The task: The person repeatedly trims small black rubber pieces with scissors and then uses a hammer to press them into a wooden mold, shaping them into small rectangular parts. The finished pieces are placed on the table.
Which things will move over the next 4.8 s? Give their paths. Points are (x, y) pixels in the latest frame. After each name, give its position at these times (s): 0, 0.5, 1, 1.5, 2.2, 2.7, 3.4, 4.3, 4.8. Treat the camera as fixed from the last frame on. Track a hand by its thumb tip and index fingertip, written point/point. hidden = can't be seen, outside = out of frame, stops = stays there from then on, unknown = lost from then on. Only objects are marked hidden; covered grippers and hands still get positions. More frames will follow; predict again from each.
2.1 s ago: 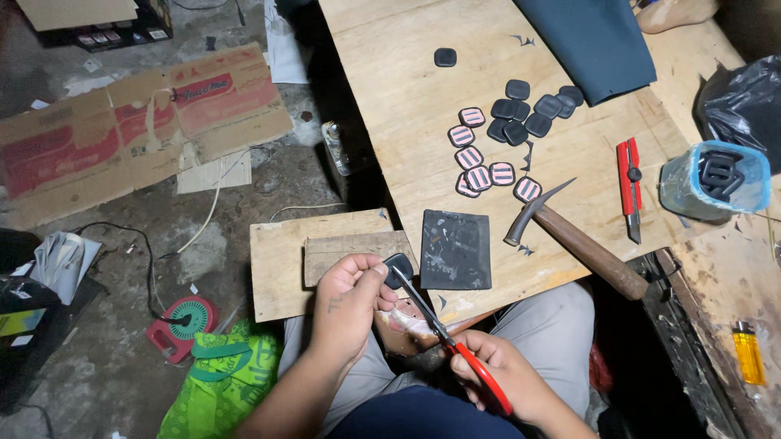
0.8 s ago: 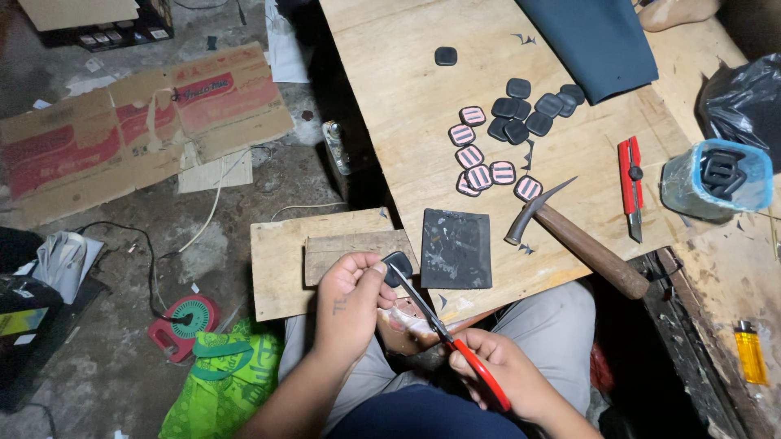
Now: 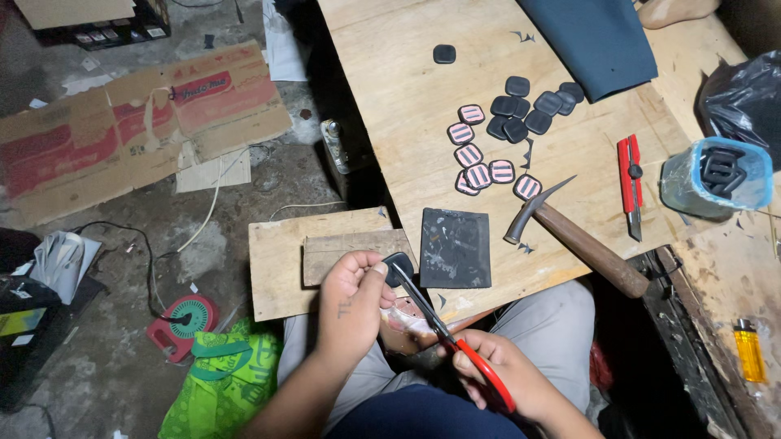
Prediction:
red-handled scissors: (451, 340) (456, 342) (459, 346) (461, 349) (461, 348) (458, 351) (452, 348) (619, 190) (614, 189)
small black rounded-square piece: (397, 268) (396, 276) (392, 284) (393, 283) (397, 266) (399, 274) (392, 281) (398, 282) (407, 275)
left hand: (381, 269)/(384, 261) (378, 270)/(386, 262) (380, 270)/(394, 271) (380, 270)/(392, 267) (376, 264)/(389, 271) (383, 269)/(390, 281) (380, 267)/(386, 285) (389, 287)/(394, 274) (393, 281)/(392, 274)
right hand: (454, 356)/(442, 360) (465, 356)/(447, 363) (462, 369)/(465, 368) (464, 374)/(472, 375) (462, 375)/(451, 361) (463, 368)/(445, 362) (456, 371)/(457, 369) (612, 208)/(635, 190) (554, 232)/(571, 211)

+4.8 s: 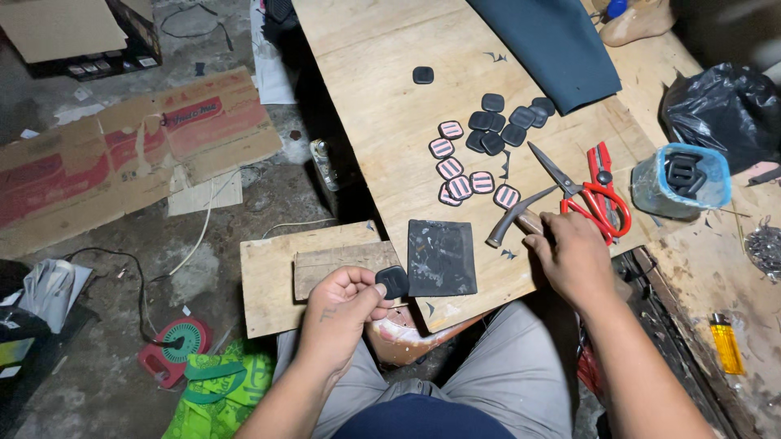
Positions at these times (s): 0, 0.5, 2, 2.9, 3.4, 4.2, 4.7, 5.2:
wooden-handled hammer: (549, 238) (478, 331) (485, 313) (470, 340) (486, 338) (441, 314) (397, 304) (395, 292)
small black rounded-square piece: (392, 282) (410, 285) (424, 298) (411, 295) (423, 323) (349, 273) (345, 272) (338, 273)
left hand: (378, 289)/(377, 282) (402, 291)/(398, 283) (415, 315)/(412, 310) (406, 305)/(406, 300) (407, 320)/(412, 317) (341, 294)/(343, 282) (342, 293)/(338, 286) (336, 294)/(332, 289)
right hand: (527, 236)/(542, 216) (439, 342)/(448, 328) (444, 311)/(455, 299) (426, 351)/(434, 332) (434, 352)/(455, 344) (438, 334)/(445, 290) (398, 318)/(380, 279) (386, 302)/(372, 274)

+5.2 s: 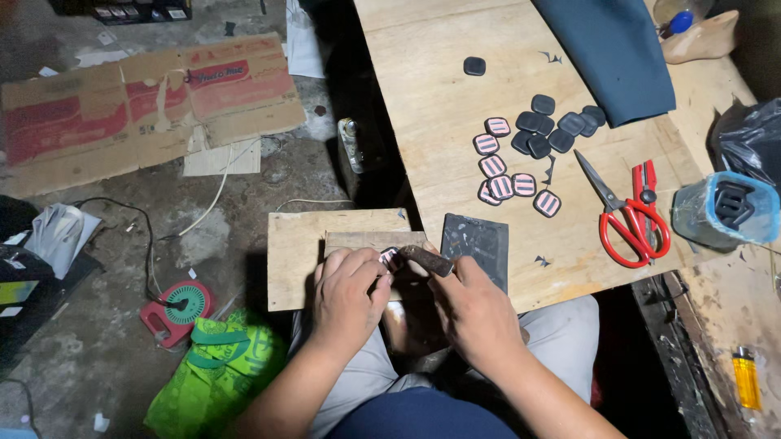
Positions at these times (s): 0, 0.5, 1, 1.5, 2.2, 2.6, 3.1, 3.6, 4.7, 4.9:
wooden-handled hammer: (447, 285) (439, 282) (434, 274) (494, 300) (509, 356) (516, 354) (535, 353) (510, 348) stops
small black rounded-square piece: (392, 259) (388, 260) (389, 260) (390, 257) (426, 294) (444, 313) (429, 292) (439, 300) stops
left hand: (387, 279)/(384, 274) (387, 278)/(373, 256) (386, 280)/(363, 244) (385, 261)/(384, 252) (427, 297)/(437, 286) (436, 321)/(447, 302) (417, 294)/(425, 274) (426, 303)/(431, 294) (430, 303)/(435, 283) (436, 311)/(443, 296)
right hand: (437, 294)/(427, 264) (428, 297)/(422, 266) (422, 293)/(418, 270) (486, 317)/(496, 280) (466, 361)/(461, 318) (477, 365)/(463, 318) (497, 349)/(498, 311) (476, 351)/(472, 320) (468, 342)/(489, 344) (465, 350)/(484, 346)

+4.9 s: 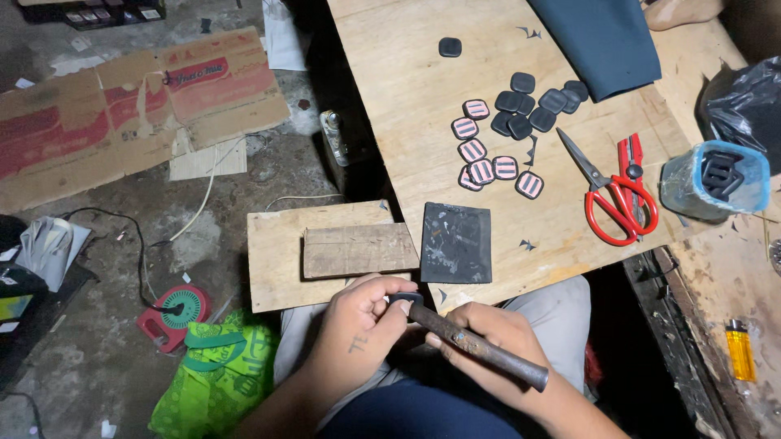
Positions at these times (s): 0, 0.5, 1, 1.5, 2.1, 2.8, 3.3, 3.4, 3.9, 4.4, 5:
wooden-handled hammer: (483, 339) (477, 343) (480, 342) (475, 339) (479, 342) (466, 345) (473, 340) (476, 340) (468, 342) (446, 276) (398, 269)
small black rounded-square piece: (405, 300) (410, 308) (397, 295) (414, 298) (404, 292) (413, 315) (405, 296) (409, 301) (412, 314) (360, 248) (352, 246)
left hand: (407, 307)/(414, 291) (410, 315)/(420, 302) (387, 291)/(398, 273) (399, 303)/(407, 294) (384, 289)/(396, 280) (403, 317)/(416, 311) (406, 300)/(411, 290) (405, 304)/(408, 296) (411, 308)/(421, 308) (364, 273)/(362, 265) (345, 267)/(343, 258)
right hand: (435, 346)/(455, 340) (433, 348)/(439, 330) (431, 354)/(445, 341) (427, 345)/(444, 329) (433, 349)/(445, 340) (424, 349)/(436, 335) (432, 346)/(439, 336) (431, 348)/(444, 335) (424, 338)/(438, 330) (444, 297)/(454, 258) (393, 282)/(386, 259)

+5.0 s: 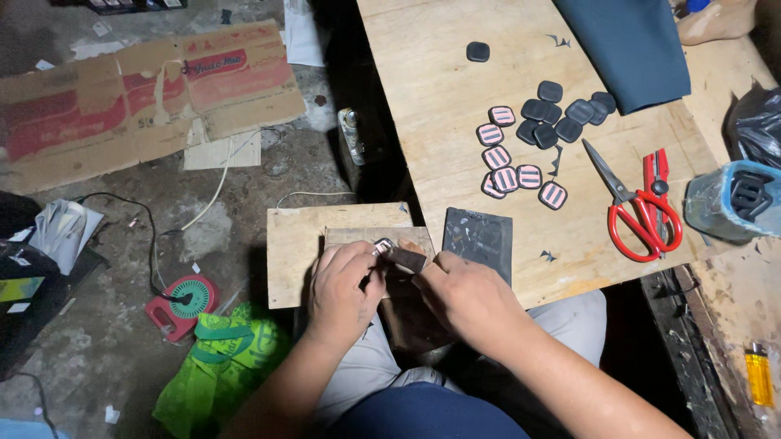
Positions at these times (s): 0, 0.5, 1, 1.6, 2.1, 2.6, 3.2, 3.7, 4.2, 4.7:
wooden-handled hammer: (430, 276) (431, 269) (436, 264) (423, 286) (437, 275) (432, 273) (444, 253) (484, 271) (487, 333) (499, 334)
small black rounded-square piece: (383, 249) (381, 253) (382, 255) (380, 256) (392, 251) (389, 242) (394, 254) (397, 262) (419, 280) (443, 307)
left hand: (375, 270)/(374, 261) (377, 276)/(375, 262) (378, 276)/(377, 266) (369, 277)/(362, 251) (385, 278)/(387, 260) (387, 268)/(384, 258) (396, 276)/(388, 266) (389, 275)/(388, 263) (409, 282)/(418, 274) (428, 308)/(437, 301)
right hand: (424, 288)/(417, 265) (423, 286)/(418, 261) (424, 278)/(430, 252) (419, 301)/(401, 262) (426, 286)/(425, 268) (424, 282)/(414, 236) (429, 264)/(426, 230) (481, 296)/(492, 262) (457, 347)/(458, 319) (459, 343)/(481, 337)

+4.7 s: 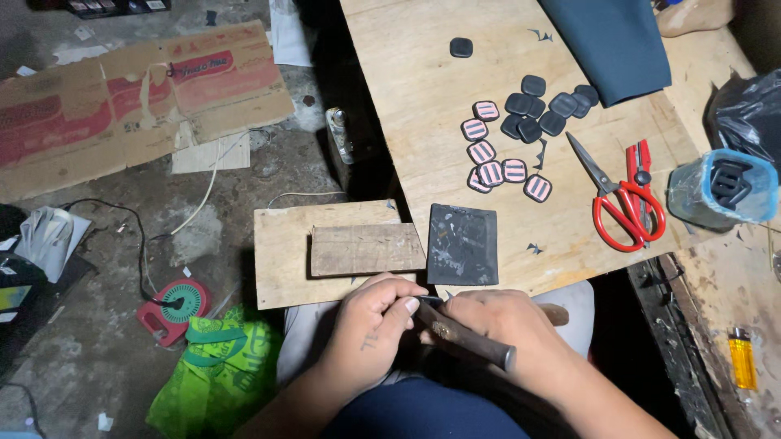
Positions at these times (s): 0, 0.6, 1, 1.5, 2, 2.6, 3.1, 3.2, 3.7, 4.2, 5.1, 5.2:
wooden-handled hammer: (481, 327) (455, 288) (417, 278) (406, 265) (430, 259) (505, 268) (519, 265) stops
small black rounded-square piece: (426, 301) (384, 256) (377, 248) (366, 247) (377, 255) (394, 266) (453, 313) (449, 310) (444, 308) (447, 316) stops
left hand: (410, 303)/(420, 296) (374, 279)/(378, 262) (369, 273)/(369, 263) (370, 269)/(367, 265) (377, 280)/(374, 264) (381, 275)/(384, 269) (444, 320)/(447, 305) (439, 317)/(437, 293) (432, 312)/(430, 303) (441, 320)/(433, 304) (441, 315)/(444, 309) (435, 314)/(441, 303)
right hand: (441, 337)/(463, 330) (447, 298)/(444, 255) (398, 281)/(392, 246) (383, 265)/(378, 227) (409, 259)/(405, 225) (475, 275)/(479, 256) (480, 312)/(466, 292) (475, 315)/(462, 296) (470, 318)/(465, 295) (471, 318)/(464, 303) (465, 321)/(463, 304) (462, 319)/(461, 305)

